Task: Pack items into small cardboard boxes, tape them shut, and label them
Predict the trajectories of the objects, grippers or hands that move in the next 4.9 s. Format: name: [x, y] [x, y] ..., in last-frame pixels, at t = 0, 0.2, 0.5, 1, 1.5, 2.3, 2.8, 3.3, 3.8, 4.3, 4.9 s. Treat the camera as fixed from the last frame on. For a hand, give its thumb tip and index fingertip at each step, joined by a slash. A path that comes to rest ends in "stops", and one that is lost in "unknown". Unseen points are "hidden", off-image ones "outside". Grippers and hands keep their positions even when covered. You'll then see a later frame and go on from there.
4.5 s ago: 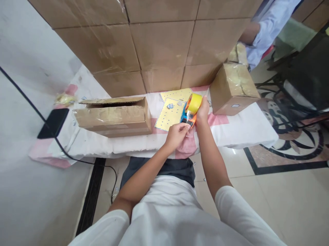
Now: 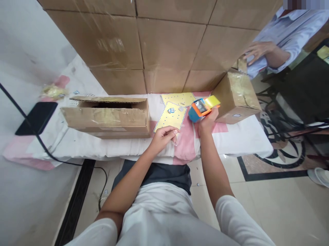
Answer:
long taped cardboard box: [108, 118] [108, 118] [108, 118] [108, 118] [108, 118] [116, 120] [115, 121] [115, 120] [116, 120] [116, 124] [119, 122]
strip of clear tape: [177, 138] [173, 138] [169, 141] [169, 140] [170, 146] [170, 214] [141, 114] [141, 111] [144, 109] [143, 115] hidden
left hand: [178, 131]/[179, 133] [175, 130]/[176, 132] [172, 133]/[173, 132] [165, 146]/[164, 122] [162, 153]/[156, 126] [106, 117]/[114, 105] [106, 119]/[115, 110] [106, 119]/[115, 112] [107, 119]/[116, 112] [108, 121]/[118, 115] [108, 120]/[113, 107]
right hand: [214, 106]/[206, 108] [201, 105]/[200, 108] [200, 104]/[200, 112] [187, 127]/[181, 127] [180, 146]/[180, 148] [174, 202]/[164, 170] [134, 104]/[140, 111] [135, 109]/[142, 111] [143, 97]/[148, 85] [138, 147]/[128, 133] [174, 111]/[170, 106]

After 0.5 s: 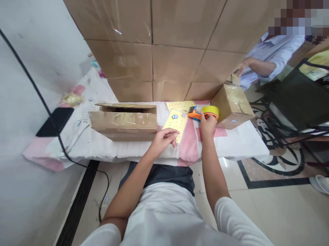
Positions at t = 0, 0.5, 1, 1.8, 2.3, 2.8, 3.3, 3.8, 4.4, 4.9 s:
long taped cardboard box: [125, 122] [125, 122] [125, 122] [130, 123] [130, 124] [130, 123] [130, 123] [132, 126] [133, 125] [131, 115]
strip of clear tape: [176, 141] [177, 139] [179, 145] [184, 194] [153, 118] [152, 115] [154, 114] [155, 119] hidden hidden
left hand: [179, 134]/[179, 134] [175, 144]/[173, 125] [172, 151]/[166, 128] [124, 120]/[130, 110] [124, 121]/[130, 114] [124, 121]/[130, 116] [125, 122]/[131, 116] [125, 123]/[133, 118] [125, 123]/[130, 112] [130, 127]/[131, 120]
right hand: [202, 111]/[201, 117] [192, 129]/[186, 130] [188, 144]/[187, 147] [191, 174]/[176, 162] [148, 109]/[152, 115] [147, 114]/[153, 115] [155, 104]/[158, 94] [151, 145]/[142, 134] [178, 117]/[174, 112] [178, 116]/[175, 112]

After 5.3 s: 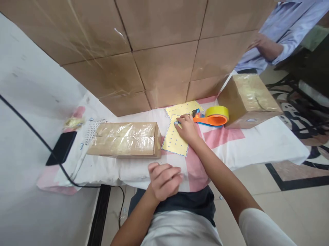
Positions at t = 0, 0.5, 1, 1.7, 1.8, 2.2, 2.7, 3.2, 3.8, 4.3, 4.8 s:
long taped cardboard box: [126, 140] [126, 140] [126, 140] [126, 140] [126, 140] [126, 140] [126, 140] [126, 140] [126, 140] [120, 144] [114, 148]
small blue and white sticker: [177, 123] [175, 121] [173, 119] [170, 122] [170, 122] [171, 122] [173, 125] [173, 122] [176, 119] [159, 137] [147, 151]
left hand: [174, 174]/[179, 177] [178, 137]/[181, 134] [173, 127]/[171, 126] [168, 128]/[166, 127] [169, 128]/[166, 127] [170, 130]/[169, 130] [171, 130]/[173, 133] [177, 136]/[176, 142] [176, 132]/[177, 130] unknown
right hand: [177, 124]/[175, 121] [173, 121]/[172, 121] [173, 121]/[172, 124] [172, 127]/[171, 128] [172, 127]/[172, 129] [172, 128]/[173, 130] [178, 119]/[180, 122] [175, 124]/[177, 126] [175, 122]/[177, 123] [158, 139]/[159, 140] [148, 152]/[151, 156]

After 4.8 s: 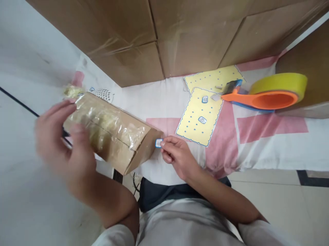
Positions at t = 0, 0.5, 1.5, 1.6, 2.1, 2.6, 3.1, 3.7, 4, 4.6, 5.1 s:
long taped cardboard box: [113, 133] [115, 132] [117, 129] [117, 129] [116, 128] [117, 127] [118, 127] [118, 126] [121, 125] [122, 127] [123, 128]
small blue and white sticker: [159, 143] [151, 147] [150, 143] [150, 142] [150, 142] [149, 142] [149, 139] stops
left hand: [84, 132]/[77, 107] [101, 120]/[98, 101] [100, 118]/[98, 101] [100, 118]/[98, 101] [101, 119]/[98, 102] [101, 117]/[98, 101] [102, 117]/[98, 101] [100, 117]/[96, 102] stops
right hand: [160, 141]/[163, 145] [151, 147]/[153, 149] [149, 141]/[153, 158] [148, 144]/[153, 160] [147, 145]/[152, 162] [150, 145]/[151, 163] [151, 132]/[160, 153] [147, 140]/[160, 155] [147, 133]/[160, 151] [147, 133]/[163, 148] [146, 133]/[162, 145]

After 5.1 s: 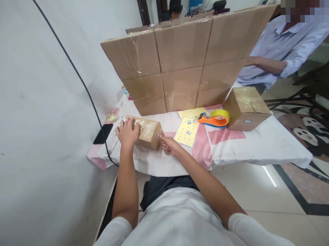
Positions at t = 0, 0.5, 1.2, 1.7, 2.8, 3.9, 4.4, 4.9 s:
long taped cardboard box: [143, 133] [140, 134] [266, 156] [270, 151] [254, 126] [249, 102] stops
small sealed cardboard box: [247, 109] [247, 109] [247, 109] [247, 109] [247, 93] hidden hidden hidden
small blue and white sticker: [158, 137] [254, 113] stops
open cardboard box with flaps: hidden hidden hidden hidden hidden [124, 86] [124, 86] [137, 82]
left hand: [137, 123]/[134, 119] [133, 127]/[131, 121] [144, 136]/[142, 135] [146, 136]/[144, 139] [147, 137]/[146, 141] [136, 124]/[138, 125] [138, 111]/[141, 112] [140, 112]/[142, 112]
right hand: [157, 134]/[165, 142] [148, 154]/[156, 125] [258, 187]/outside [255, 169]/outside [235, 140]/[285, 144] unknown

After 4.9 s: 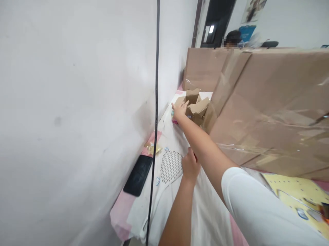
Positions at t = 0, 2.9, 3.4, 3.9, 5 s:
open cardboard box with flaps: [194, 108] [269, 207] [269, 207] [269, 207] [268, 214]
pink and blue wet wipes pack: [174, 118] hidden [170, 127] hidden outside

